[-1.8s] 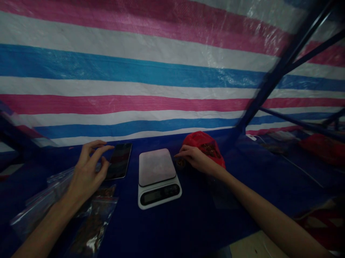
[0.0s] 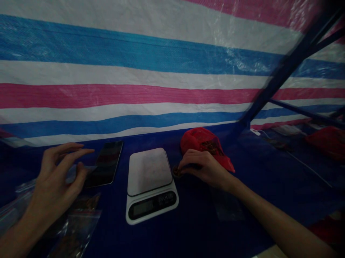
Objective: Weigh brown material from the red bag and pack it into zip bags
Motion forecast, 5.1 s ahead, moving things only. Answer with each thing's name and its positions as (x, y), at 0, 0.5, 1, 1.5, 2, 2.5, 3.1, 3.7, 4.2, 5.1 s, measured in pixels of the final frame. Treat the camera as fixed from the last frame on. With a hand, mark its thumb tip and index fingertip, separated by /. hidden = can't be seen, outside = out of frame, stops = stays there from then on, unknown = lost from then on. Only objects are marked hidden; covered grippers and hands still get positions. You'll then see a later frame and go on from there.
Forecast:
small metal cup of brown material: (176, 173) (176, 173) (176, 173) (176, 173) (176, 173) (176, 173) (176, 173) (178, 172) (152, 171) (151, 173)
small clear zip bag: (227, 204) (227, 204) (227, 203) outside outside (192, 248) (220, 219) stops
left hand: (88, 163)/(93, 151) (94, 162)/(101, 150) (84, 161)/(89, 150) outside/(180, 224) (173, 248)/(170, 247) (184, 243)/(179, 241) (101, 161)/(105, 167) (103, 167)/(108, 167) (102, 169)/(109, 169) (80, 167)/(65, 183)
right hand: (180, 173)/(177, 173) (203, 142)/(193, 141) (223, 186)/(213, 175) (180, 230)/(177, 228) (177, 250)/(178, 238) (197, 211)/(194, 210) (192, 211)/(180, 220) (180, 179)/(172, 157) (154, 179)/(143, 151) (192, 151)/(185, 149)

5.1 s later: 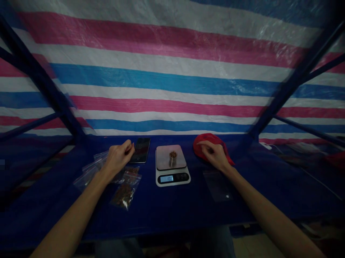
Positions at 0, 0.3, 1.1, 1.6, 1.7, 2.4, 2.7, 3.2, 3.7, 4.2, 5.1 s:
small clear zip bag: (218, 186) (218, 186) (223, 185) (217, 189) (205, 181) (180, 161) (175, 163) hidden hidden hidden (162, 162)
left hand: (134, 146)/(126, 153) (137, 148)/(129, 156) (150, 153)/(141, 160) (172, 162)/(165, 168) (181, 167)/(174, 167) (177, 166)/(182, 158) (174, 166)/(181, 158) (178, 172)/(184, 163) (172, 165)/(177, 157) (170, 166)/(176, 161) (162, 155)/(163, 155)
right hand: (202, 147)/(197, 146) (200, 149)/(195, 148) (211, 171)/(208, 173) (212, 174)/(213, 176) (204, 169)/(207, 168) (181, 165)/(179, 163) (179, 166)/(176, 168) (177, 178)/(170, 176) (176, 171)/(168, 171) (169, 177)/(160, 175) (172, 161)/(171, 154)

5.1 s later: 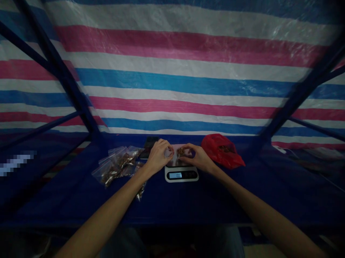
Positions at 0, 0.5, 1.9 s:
small metal cup of brown material: (181, 153) (177, 151) (166, 148)
right hand: (181, 158)/(180, 151) (178, 156)/(177, 147) (171, 147)/(162, 146)

